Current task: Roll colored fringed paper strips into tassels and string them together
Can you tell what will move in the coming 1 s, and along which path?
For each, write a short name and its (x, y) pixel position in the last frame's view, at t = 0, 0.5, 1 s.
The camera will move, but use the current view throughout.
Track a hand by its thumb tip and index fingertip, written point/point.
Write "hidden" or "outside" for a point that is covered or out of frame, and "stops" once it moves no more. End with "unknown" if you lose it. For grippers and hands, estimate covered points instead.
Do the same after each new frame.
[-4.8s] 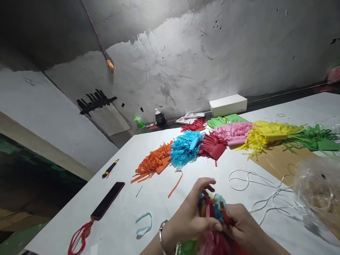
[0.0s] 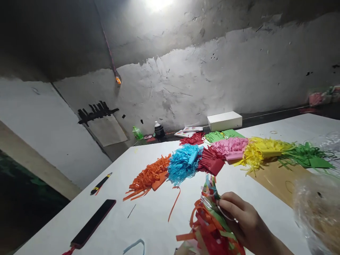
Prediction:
multicolored paper tassel bundle: (211, 221) (216, 229) (215, 231)
right hand: (225, 212)/(216, 209) (227, 229)/(221, 228) (232, 221)/(222, 207)

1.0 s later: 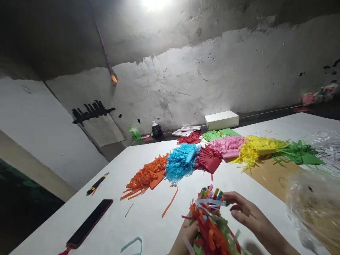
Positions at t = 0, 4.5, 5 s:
multicolored paper tassel bundle: (210, 225) (191, 217) (191, 217)
white printed packaging card: hidden (243, 227) (253, 245)
right hand: (226, 215)/(218, 203) outside unknown

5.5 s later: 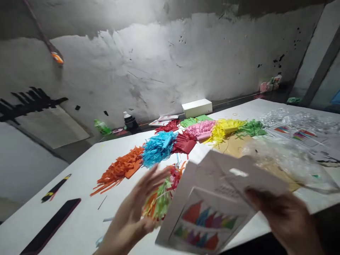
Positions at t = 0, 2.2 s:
white printed packaging card: (215, 205) (245, 202)
left hand: (153, 218)/(160, 172) outside/(232, 202)

